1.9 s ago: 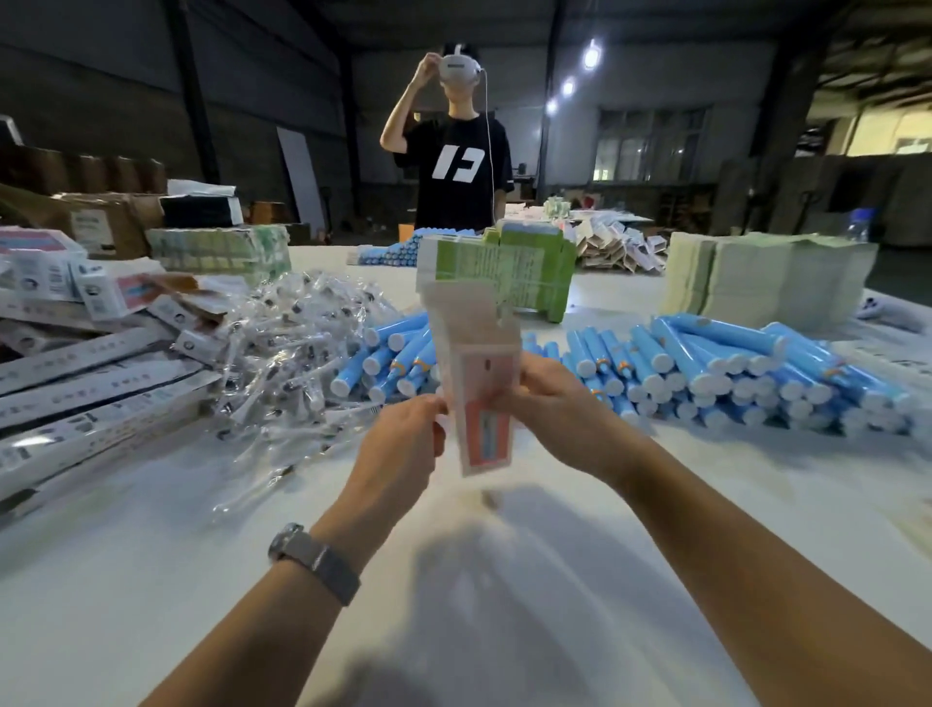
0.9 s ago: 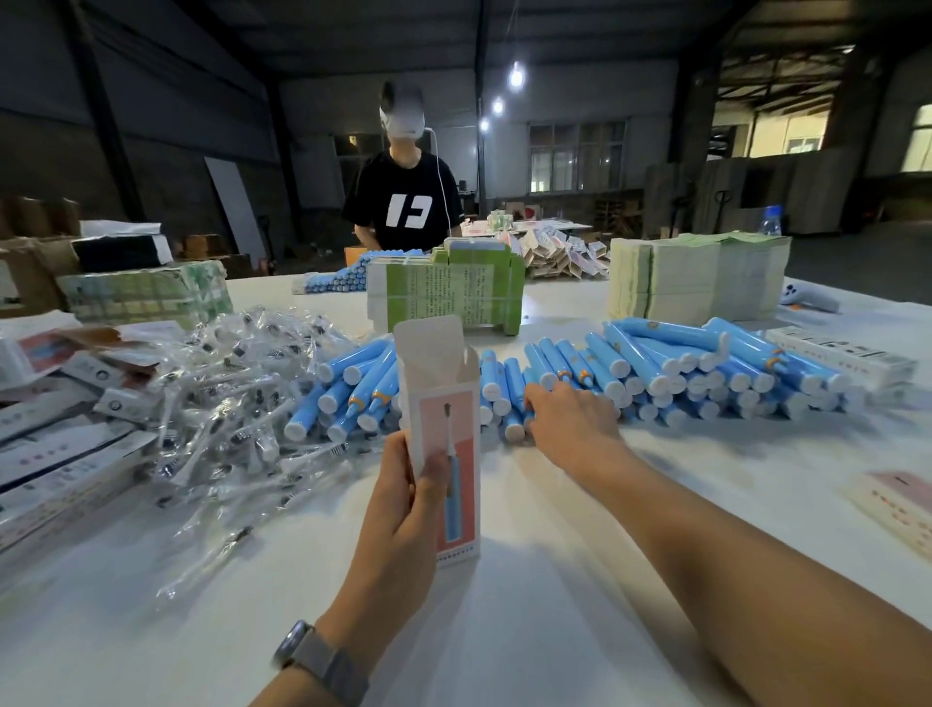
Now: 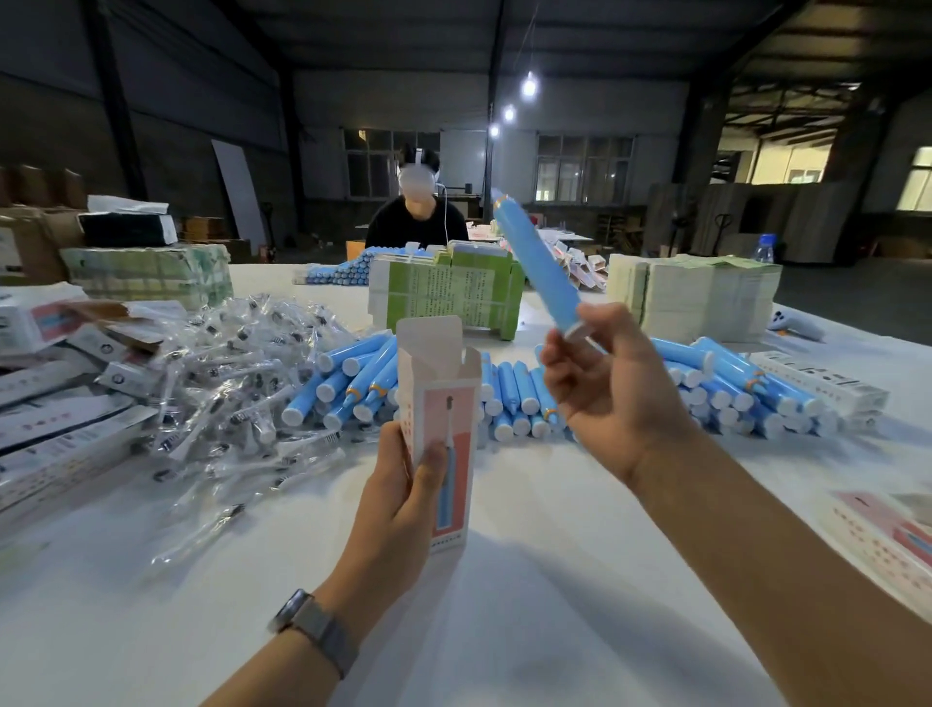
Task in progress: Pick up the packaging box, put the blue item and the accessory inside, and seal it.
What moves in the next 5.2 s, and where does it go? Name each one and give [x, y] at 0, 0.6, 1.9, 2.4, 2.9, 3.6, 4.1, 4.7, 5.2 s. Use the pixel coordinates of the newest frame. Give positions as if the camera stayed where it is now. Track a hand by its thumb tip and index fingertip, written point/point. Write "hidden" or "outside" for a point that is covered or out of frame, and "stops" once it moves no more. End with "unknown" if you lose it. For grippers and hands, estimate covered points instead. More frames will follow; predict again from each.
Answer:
white and pink toothbrush box: [441, 440] [467, 442] [451, 429] [292, 343] [218, 339] [412, 408] [445, 420] [453, 461] [456, 462]
blue electric toothbrush handle: [539, 270] [559, 264] hidden hidden hidden hidden hidden hidden hidden
brush head in clear wrapper: [201, 536] [201, 536] [201, 536] [201, 536] [296, 483] [533, 351] [495, 373] hidden hidden
left hand: [438, 445]/[446, 443] [462, 454]/[449, 453] [458, 455]/[438, 424] [307, 381]/[259, 360] [237, 363]/[178, 343] [411, 441]/[386, 417] [446, 456]/[423, 430] [454, 460]/[452, 419] [452, 453]/[431, 373]
right hand: [567, 311]/[557, 325] [487, 334]/[492, 345] [452, 344]/[452, 307] [336, 453]/[317, 460] [264, 483]/[253, 483] [582, 333]/[568, 327] [494, 364]/[518, 314] [462, 392]/[469, 386] [463, 418]/[457, 411]

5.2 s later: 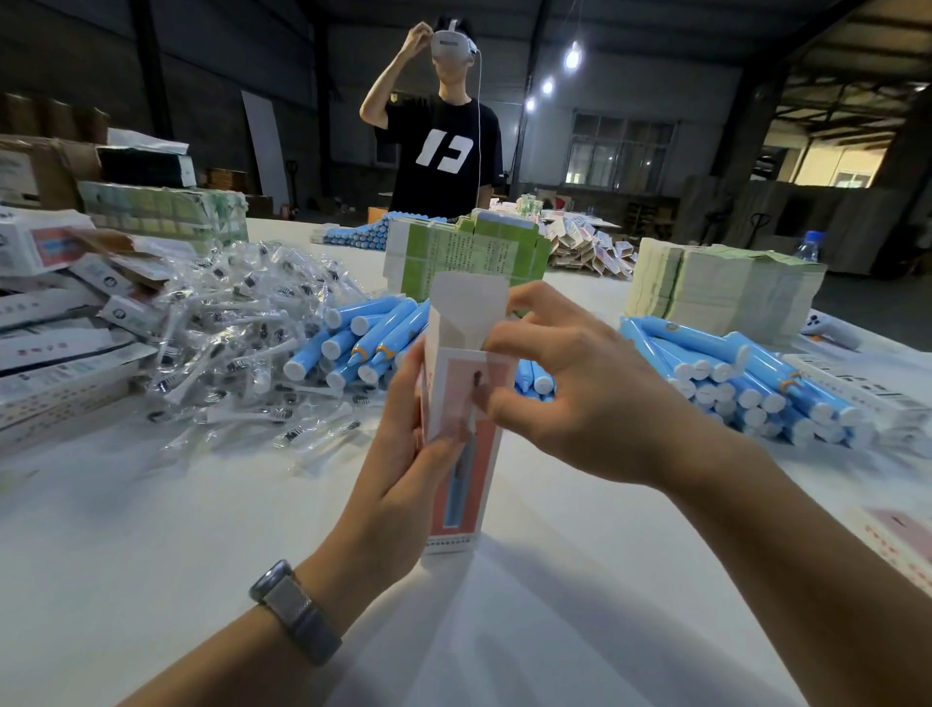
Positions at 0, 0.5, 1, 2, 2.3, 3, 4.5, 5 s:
white and pink toothbrush box: [463, 430] [433, 461] [418, 488] [397, 548] [373, 539] hidden [483, 490] outside
left hand: [459, 421]/[444, 331] [448, 392]/[430, 329] [455, 402]/[446, 349] [431, 379]/[436, 369] [447, 387]/[443, 344] [455, 408]/[453, 336] [461, 404]/[449, 313] unknown
right hand: [476, 383]/[469, 375] [470, 378]/[490, 309] [478, 372]/[474, 351] [455, 374]/[456, 370] [459, 360]/[459, 363] [483, 358]/[486, 363] [445, 414]/[476, 303] [867, 444]/[868, 425]

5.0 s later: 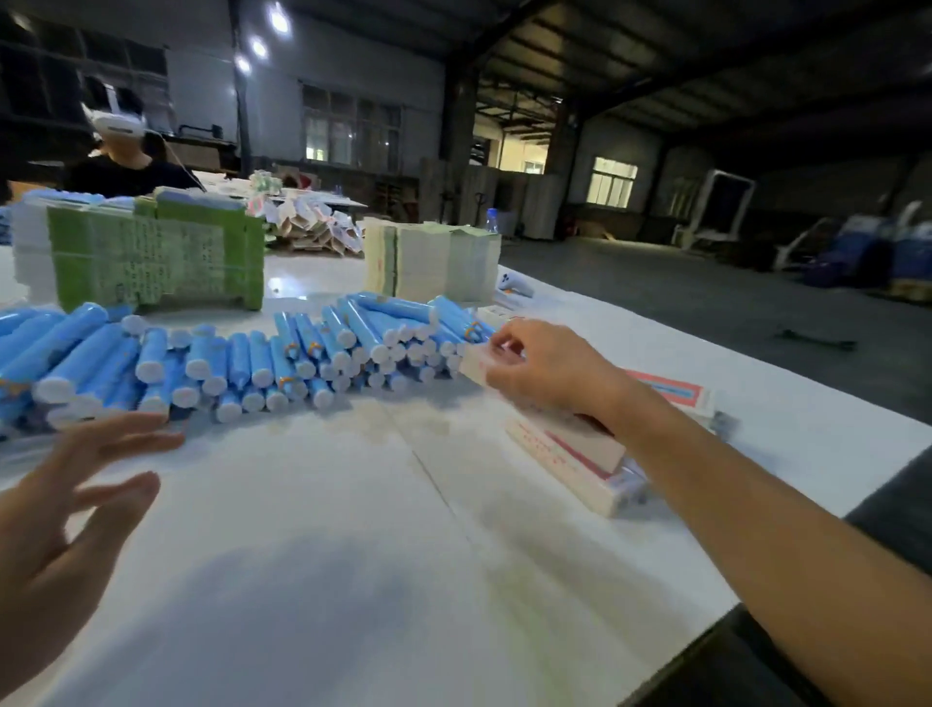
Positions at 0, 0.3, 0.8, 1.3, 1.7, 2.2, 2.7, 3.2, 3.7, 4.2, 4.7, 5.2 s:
white and pink toothbrush box: [550, 413] [611, 437] [589, 441] hidden hidden hidden hidden hidden hidden hidden hidden hidden
blue electric toothbrush handle: hidden hidden hidden hidden hidden hidden hidden hidden [203, 345] [122, 205] [13, 197] [12, 211]
right hand: [484, 365]/[489, 351] [562, 409]/[565, 407] [72, 387]/[76, 407] outside outside outside/[16, 317] outside [77, 371]/[31, 370] [205, 354]/[203, 353] [73, 233]/[110, 179] outside/[22, 139] outside

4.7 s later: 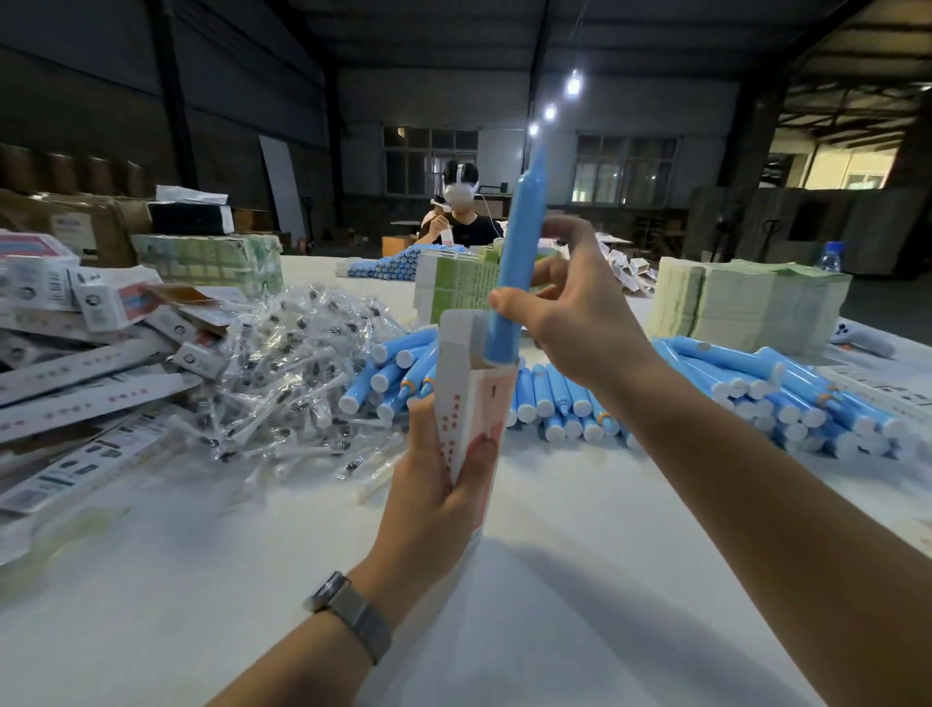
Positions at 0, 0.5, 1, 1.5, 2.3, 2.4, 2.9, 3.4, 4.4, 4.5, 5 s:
white and pink toothbrush box: [472, 430] [437, 434] [398, 416] [348, 389] [503, 451] [491, 453] [477, 485] [469, 508] [448, 533] [449, 540] [455, 537]
blue electric toothbrush handle: [517, 262] [504, 270] [448, 334] hidden hidden hidden hidden hidden hidden hidden hidden
left hand: [487, 440]/[470, 405] [482, 437]/[457, 405] [439, 413]/[408, 395] [389, 400]/[354, 372] [497, 457]/[468, 417] [495, 452]/[465, 414] [457, 428]/[466, 385] [455, 420]/[448, 366] [464, 423]/[442, 361] [464, 425]/[454, 366] [467, 423]/[460, 377]
right hand: [489, 285]/[530, 221] [464, 317]/[493, 237] [477, 324]/[476, 297] [407, 452]/[414, 458] [470, 359]/[485, 349] [465, 374]/[469, 383] [508, 366]/[496, 323] [484, 380]/[492, 334] [482, 391]/[495, 340] [485, 388]/[492, 349] [479, 387]/[480, 364]

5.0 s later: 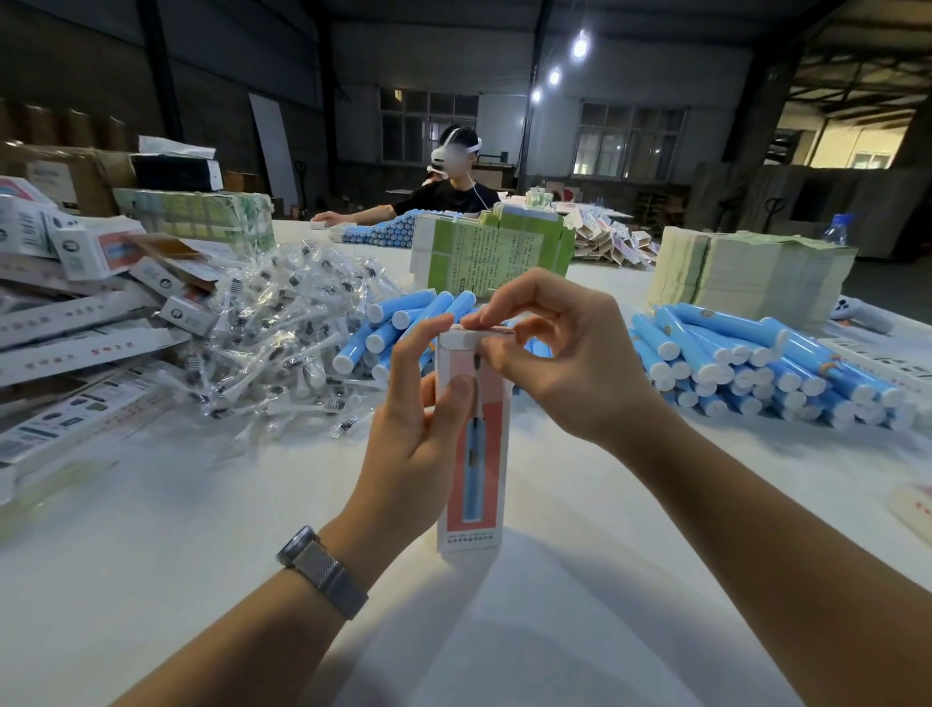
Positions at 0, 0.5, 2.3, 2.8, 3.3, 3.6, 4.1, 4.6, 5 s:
white and pink toothbrush box: [473, 439] [477, 438] [549, 414] [920, 496] outside hidden hidden hidden hidden
white and pink toothbrush box: [87, 351] [87, 351] [87, 351] [87, 351] [87, 351] [87, 351] [36, 360] [62, 360] [323, 352]
right hand: [482, 338]/[484, 310] [476, 319]/[487, 280] [543, 366]/[541, 313] unknown

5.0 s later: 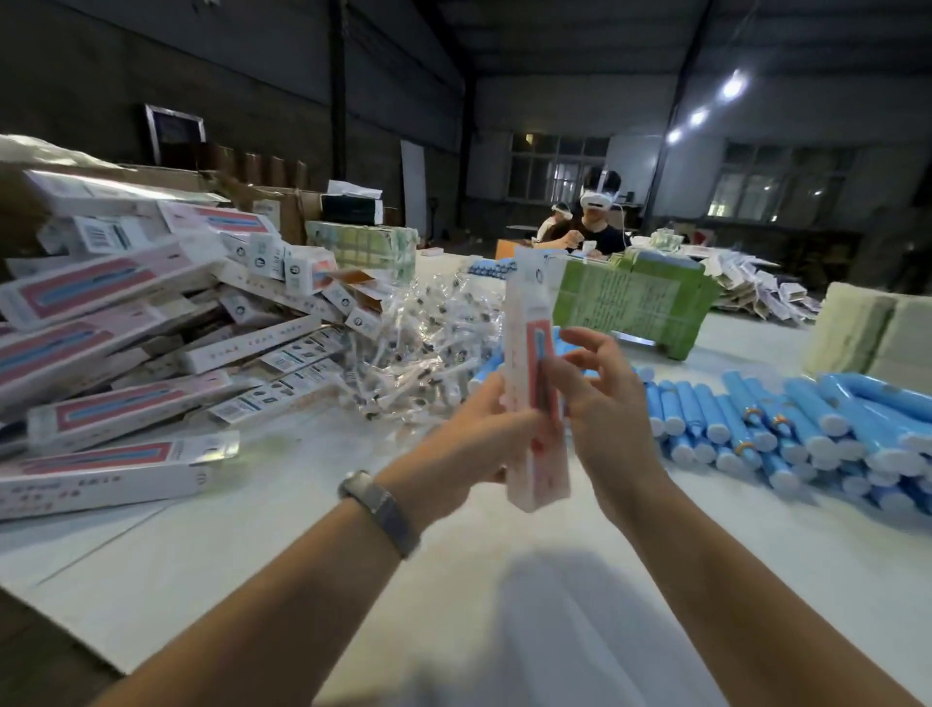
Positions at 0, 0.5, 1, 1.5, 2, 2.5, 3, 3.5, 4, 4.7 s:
white and pink toothbrush box: [534, 382] [609, 415] [589, 416] [621, 398] [634, 400] [626, 418] [524, 382] [531, 391] [593, 391] [591, 416]
blue electric toothbrush handle: hidden hidden hidden [633, 389] [718, 285] [624, 310] hidden hidden hidden hidden
brush head in clear wrapper: hidden hidden hidden hidden hidden hidden [548, 446] [601, 331] hidden hidden
left hand: [560, 434]/[555, 387] [625, 488]/[595, 416] [592, 441]/[561, 389] [614, 467]/[584, 405] [588, 396]/[598, 379] [586, 408]/[596, 391] [511, 365]/[502, 372] [517, 371]/[506, 378] [578, 406]/[558, 390] [568, 399]/[542, 350]
right hand: [543, 349]/[551, 333] [573, 389]/[564, 346] [621, 356]/[590, 374] [636, 395]/[645, 391] [681, 309]/[686, 286] [613, 298]/[614, 290] [565, 387]/[553, 370] [590, 330]/[601, 279] [551, 322]/[574, 307] [583, 368]/[590, 354]

